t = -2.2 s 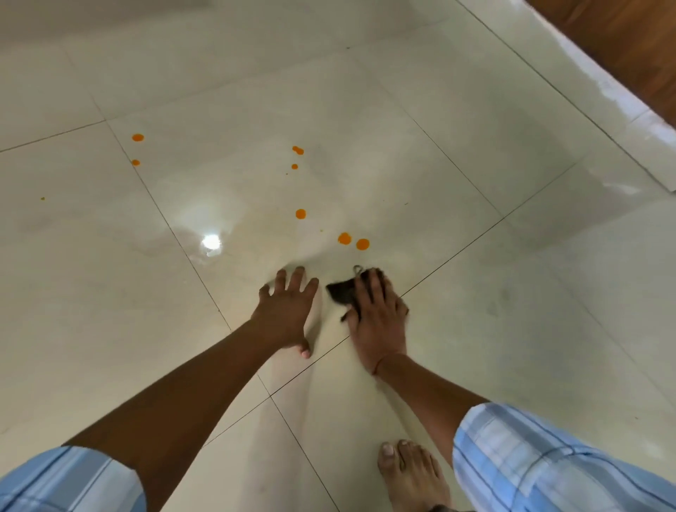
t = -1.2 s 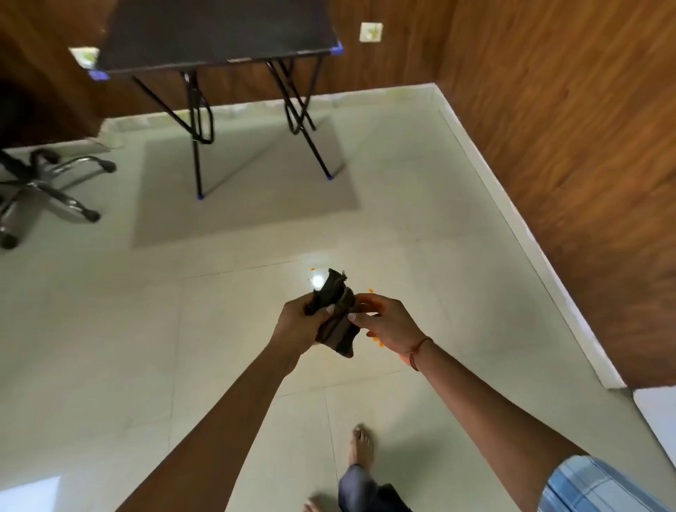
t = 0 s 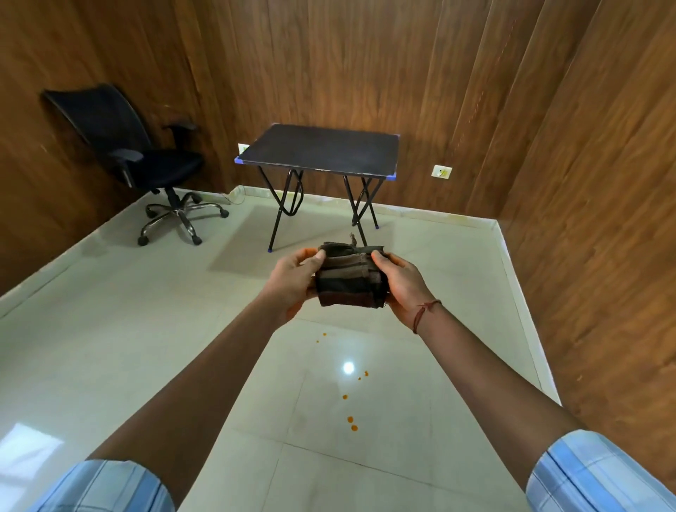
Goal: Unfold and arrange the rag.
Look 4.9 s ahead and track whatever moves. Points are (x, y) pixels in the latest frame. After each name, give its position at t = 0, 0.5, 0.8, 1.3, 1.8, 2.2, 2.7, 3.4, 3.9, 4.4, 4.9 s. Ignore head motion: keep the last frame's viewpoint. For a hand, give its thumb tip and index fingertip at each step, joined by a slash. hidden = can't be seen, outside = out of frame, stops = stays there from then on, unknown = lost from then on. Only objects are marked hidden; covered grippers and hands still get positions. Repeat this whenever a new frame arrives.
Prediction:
dark brown checked rag: (351, 276) (352, 259) (365, 236) (375, 232) (388, 245) (386, 240) (386, 239) (366, 216) (356, 191) (345, 210) (332, 218)
left hand: (323, 256)/(331, 256) (329, 242)/(334, 242) (331, 216)/(331, 237) (351, 216)/(375, 220) (376, 231)/(378, 227) (390, 234)/(378, 238) (363, 208)/(364, 211) (329, 189)/(346, 177) (348, 166)/(368, 161) (314, 187)/(331, 165) (320, 181)/(337, 177)
right hand: (373, 253)/(364, 257) (372, 252)/(370, 240) (366, 220)/(364, 213) (373, 232)/(375, 216) (384, 225)/(378, 226) (380, 220)/(374, 215) (399, 229)/(391, 236) (378, 173)/(367, 170) (357, 199)/(343, 184) (357, 200)/(343, 202) (345, 223)/(329, 202)

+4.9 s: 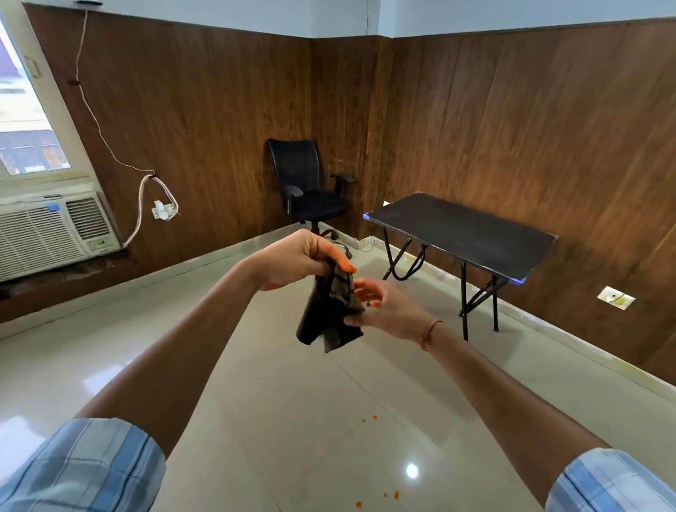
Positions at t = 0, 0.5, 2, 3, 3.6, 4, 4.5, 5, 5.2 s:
dark brown checked rag: (331, 308) (334, 302) (368, 335) (383, 319) (393, 348) (400, 360) (399, 339) (372, 322) (377, 346)
left hand: (329, 268)/(348, 271) (300, 264)/(315, 258) (346, 302)/(348, 306) (367, 314)/(369, 308) (358, 320)/(353, 323) (364, 338)/(370, 331) (381, 292)/(389, 295) (342, 295)/(355, 297) (332, 312)/(345, 315)
right hand: (345, 319)/(342, 290) (348, 289)/(344, 286) (366, 298)/(368, 294) (391, 300)/(396, 297) (410, 336)/(412, 318) (413, 343)/(414, 329) (414, 350)/(421, 338) (401, 320)/(399, 324) (393, 330)/(397, 334)

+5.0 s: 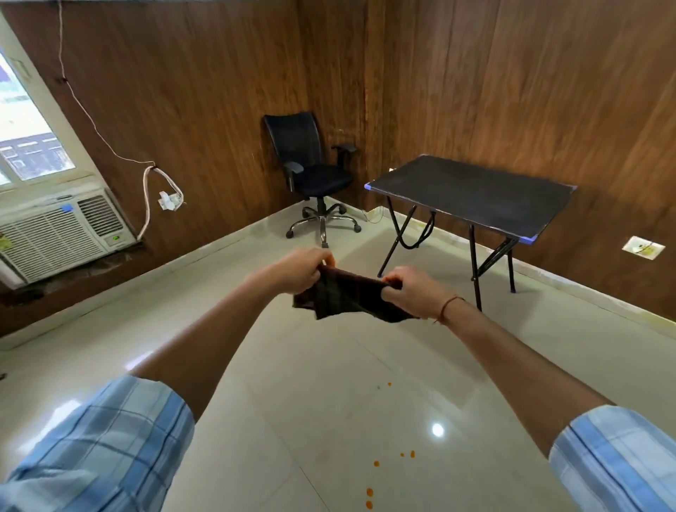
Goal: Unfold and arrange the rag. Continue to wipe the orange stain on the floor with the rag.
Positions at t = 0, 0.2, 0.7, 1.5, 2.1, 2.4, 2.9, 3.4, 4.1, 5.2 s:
dark brown checked rag: (351, 295) (358, 319) (373, 376) (399, 449) (419, 453) (427, 452) (406, 457) (367, 491) (351, 460) (341, 470)
left hand: (318, 270)/(332, 271) (311, 288)/(325, 290) (336, 307)/(338, 315) (375, 439)/(383, 438) (380, 440)/(380, 428) (375, 449)/(378, 435) (364, 448)/(367, 436) (336, 454)/(340, 442) (309, 486)/(311, 468) (287, 497)/(281, 483)
right hand: (379, 291)/(379, 295) (371, 301)/(377, 305) (361, 360)/(376, 369) (410, 457)/(407, 458) (413, 461)/(413, 450) (411, 451)/(412, 434) (386, 449)/(396, 435) (347, 494)/(352, 471) (331, 461)/(338, 442) (324, 476)/(324, 454)

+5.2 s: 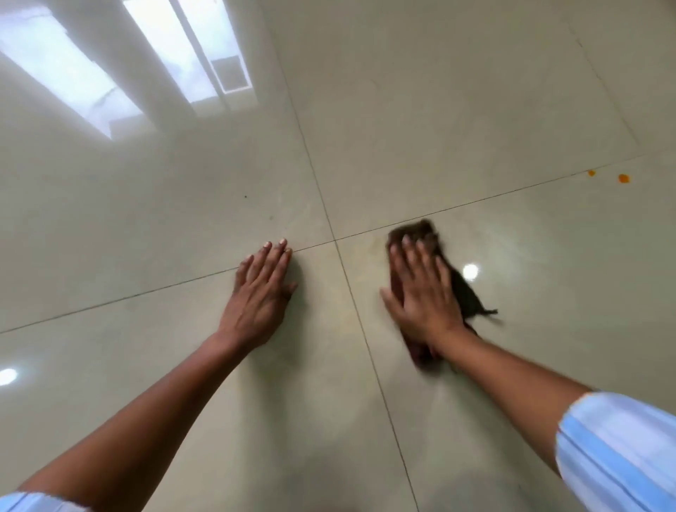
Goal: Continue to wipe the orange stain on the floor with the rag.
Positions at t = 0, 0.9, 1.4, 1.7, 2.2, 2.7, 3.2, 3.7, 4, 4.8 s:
dark brown checked rag: (430, 292) (363, 275) (283, 219) (320, 232) (361, 282) (541, 261) (618, 222) (596, 201) (598, 208) (558, 135)
left hand: (289, 282)/(285, 249) (243, 281)/(240, 248) (226, 252)/(218, 226) (225, 253)/(217, 227) (249, 244)/(233, 219) (465, 208)/(459, 177) (503, 190)/(500, 158) (506, 187)/(500, 159) (508, 188)/(501, 159) (499, 188)/(493, 160)
right hand: (385, 284)/(401, 243) (314, 279)/(328, 235) (233, 230)/(236, 189) (277, 238)/(281, 198) (318, 299)/(319, 252) (503, 240)/(528, 213) (597, 189)/(635, 182) (565, 174)/(595, 159) (571, 181)/(597, 164) (534, 120)/(549, 99)

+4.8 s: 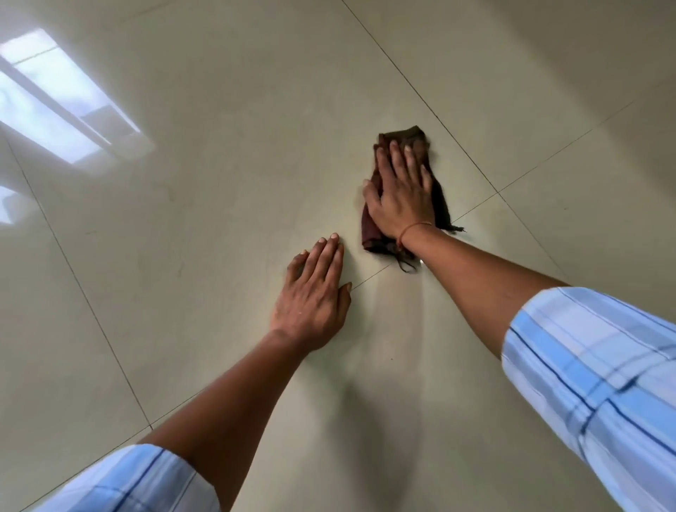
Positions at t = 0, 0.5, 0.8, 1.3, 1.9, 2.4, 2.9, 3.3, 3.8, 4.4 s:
dark brown checked rag: (402, 193) (456, 307) (507, 375) (585, 378) (601, 340) (583, 255) (498, 239) (442, 286) (508, 389) (539, 351)
left hand: (345, 285)/(335, 246) (345, 284)/(335, 242) (375, 289)/(337, 242) (477, 396)/(452, 303) (517, 292)/(491, 236) (463, 271)/(451, 218) (424, 259)/(414, 214) (356, 291)/(350, 244) (459, 321)/(466, 286) (444, 317)/(443, 277)
right hand: (369, 185)/(383, 152) (416, 300)/(423, 256) (462, 359)/(482, 314) (554, 351)/(586, 323) (573, 308)/(598, 282) (551, 226)/(585, 204) (461, 224)/(487, 190) (401, 277)/(420, 236) (465, 380)/(479, 333) (504, 325)/(530, 296)

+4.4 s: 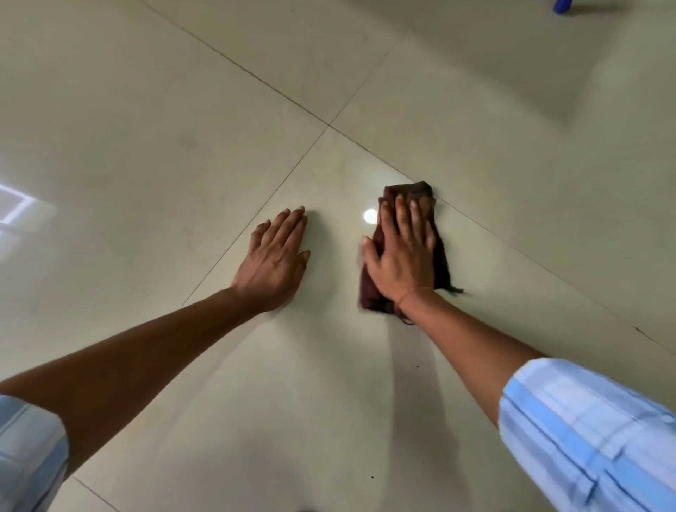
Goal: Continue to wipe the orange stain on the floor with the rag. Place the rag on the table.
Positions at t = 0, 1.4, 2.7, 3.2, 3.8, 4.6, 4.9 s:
dark brown checked rag: (405, 250) (60, 363) outside (119, 352) outside hidden hidden
left hand: (306, 252)/(300, 218) outside (6, 406)/outside outside outside unknown
right hand: (367, 240)/(385, 207) (13, 413)/outside outside (82, 393)/(53, 360) outside unknown

